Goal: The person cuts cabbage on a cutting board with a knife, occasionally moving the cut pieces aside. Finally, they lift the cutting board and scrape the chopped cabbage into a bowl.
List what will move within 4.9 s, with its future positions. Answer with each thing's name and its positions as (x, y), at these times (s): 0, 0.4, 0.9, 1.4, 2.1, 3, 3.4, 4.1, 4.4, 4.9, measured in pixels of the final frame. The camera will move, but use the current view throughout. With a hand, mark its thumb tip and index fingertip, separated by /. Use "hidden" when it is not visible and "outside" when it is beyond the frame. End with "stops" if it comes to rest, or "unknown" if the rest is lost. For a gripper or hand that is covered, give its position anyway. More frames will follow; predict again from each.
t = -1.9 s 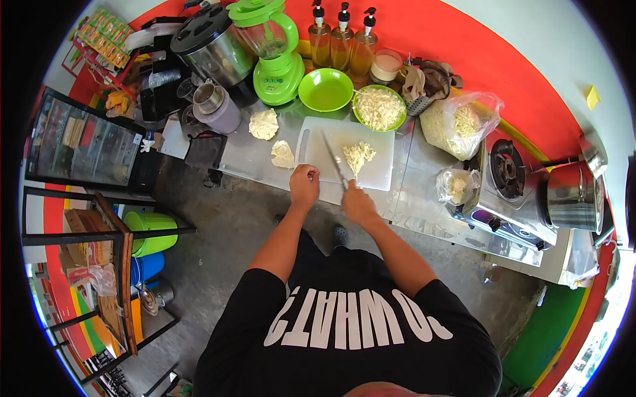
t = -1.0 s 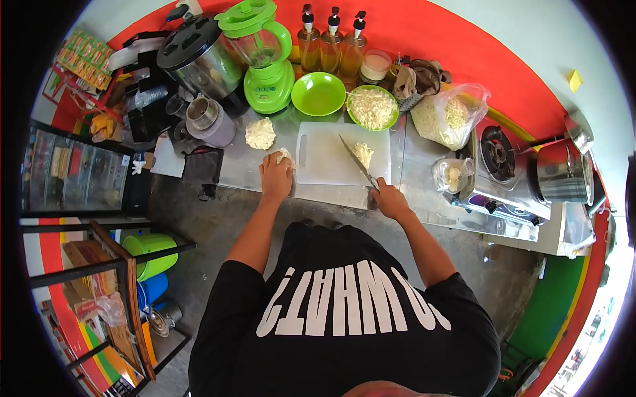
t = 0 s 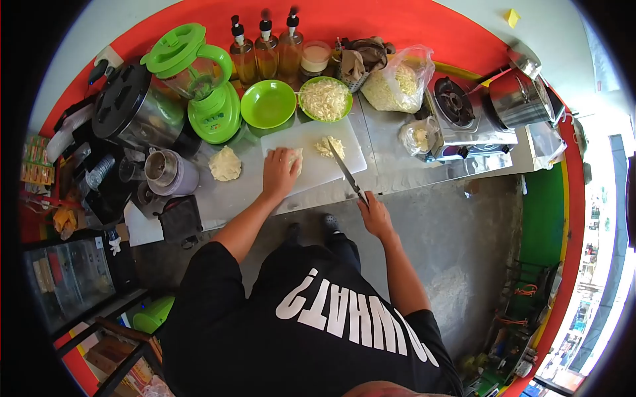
kitchen knife: (346, 172) (325, 171) (313, 167) (312, 163) (310, 164) (308, 159) (307, 159) (311, 165) (317, 159) (311, 171)
left hand: (295, 161)/(293, 152) (297, 175)/(301, 168) (302, 178)/(306, 166) (302, 179)/(305, 167) (302, 179)/(305, 166) stops
right hand: (360, 202)/(366, 199) (337, 198)/(343, 193) (323, 197)/(330, 189) (323, 192)/(327, 188) (319, 196)/(323, 186) (314, 189)/(318, 182) (314, 187)/(318, 180) (324, 203)/(327, 193) (326, 187)/(334, 185) (316, 192)/(325, 191)

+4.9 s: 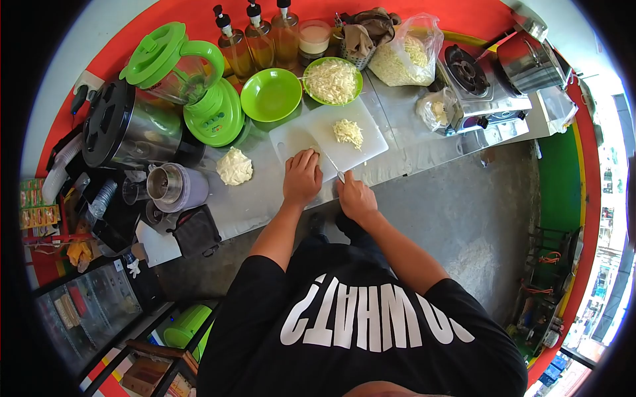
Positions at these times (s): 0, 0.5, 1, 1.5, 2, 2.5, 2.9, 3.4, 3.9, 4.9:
kitchen knife: (330, 161) (319, 149) (318, 155) (318, 153) (316, 150) (321, 159) (325, 150) (327, 158) (326, 154) (318, 151)
right hand: (339, 183)/(348, 180) (331, 171)/(340, 178) (327, 176)/(337, 181) (326, 172)/(336, 177) (324, 169)/(335, 174) (325, 176)/(336, 180) (335, 175)/(345, 179) (340, 179)/(350, 182) (341, 173)/(353, 175) (332, 174)/(343, 173)

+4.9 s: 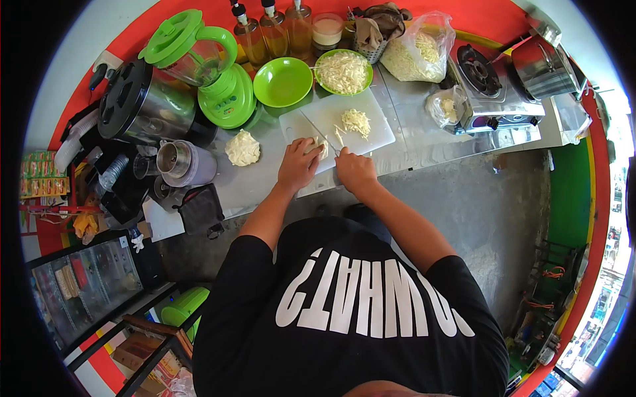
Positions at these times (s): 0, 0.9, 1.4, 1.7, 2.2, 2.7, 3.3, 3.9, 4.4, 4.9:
kitchen knife: (324, 138) (322, 139) (325, 151) (324, 148) (324, 147) (323, 143) (325, 153) (320, 146) (319, 149) (320, 153)
right hand: (336, 161)/(348, 161) (338, 163)/(342, 159) (339, 172)/(342, 167) (339, 175)/(342, 165) (338, 171)/(341, 166) (340, 171)/(343, 166) (339, 177)/(341, 172) (337, 172)/(339, 166) (334, 173)/(337, 168) (334, 178)/(337, 172)

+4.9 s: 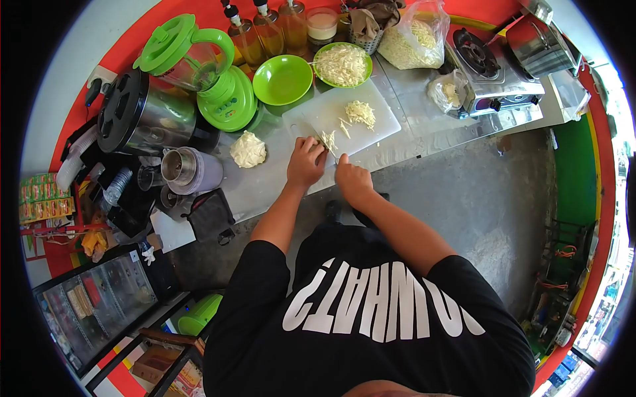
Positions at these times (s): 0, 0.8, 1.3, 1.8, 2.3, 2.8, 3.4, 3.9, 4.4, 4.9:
kitchen knife: (327, 148) (324, 144) (325, 146) (322, 147) (338, 138) (336, 130) (317, 138) (321, 143) stops
right hand: (344, 171)/(346, 165) (341, 171)/(344, 165) (341, 172)/(344, 166) (338, 173)/(341, 167) (360, 174)/(363, 166) (358, 166)/(361, 156) (341, 167)/(343, 158) (340, 171)/(342, 161) stops

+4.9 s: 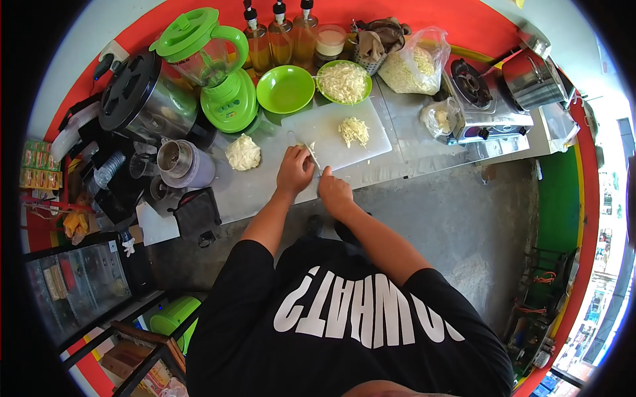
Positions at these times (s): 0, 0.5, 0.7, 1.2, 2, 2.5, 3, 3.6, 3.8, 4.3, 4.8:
kitchen knife: (312, 157) (342, 145) (343, 147) (337, 147) (330, 144) (326, 144) (326, 144) (326, 144) (325, 141) (324, 140) (325, 149)
flat piece of cabbage leaf: (305, 155) (318, 153) (326, 153) (326, 152) (325, 152) (321, 152) stops
left hand: (309, 162)/(309, 157) (319, 165)/(318, 161) (325, 162)/(325, 153) stops
right hand: (327, 185)/(331, 177) (361, 180)/(364, 171) (360, 182)/(363, 174) (358, 184)/(358, 173) (344, 181)/(347, 166) (339, 180)/(342, 170) (336, 176)/(341, 167) (338, 176)/(342, 168) (336, 174)/(340, 165) (336, 174)/(340, 164) (333, 178)/(338, 170)

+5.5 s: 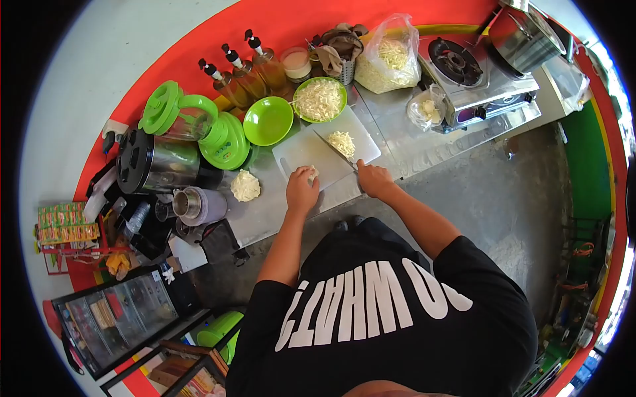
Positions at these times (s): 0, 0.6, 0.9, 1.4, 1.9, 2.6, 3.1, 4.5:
kitchen knife: (338, 152) (320, 167) (321, 171) (321, 174) (310, 167) (308, 166) (303, 163) (309, 173)
right hand: (364, 176)/(364, 168) (342, 185)/(349, 179) (342, 189)/(348, 183) (345, 191)/(345, 184) (333, 184)/(334, 177) (333, 187)/(334, 178) (332, 185)/(330, 174) (333, 194)/(332, 183)

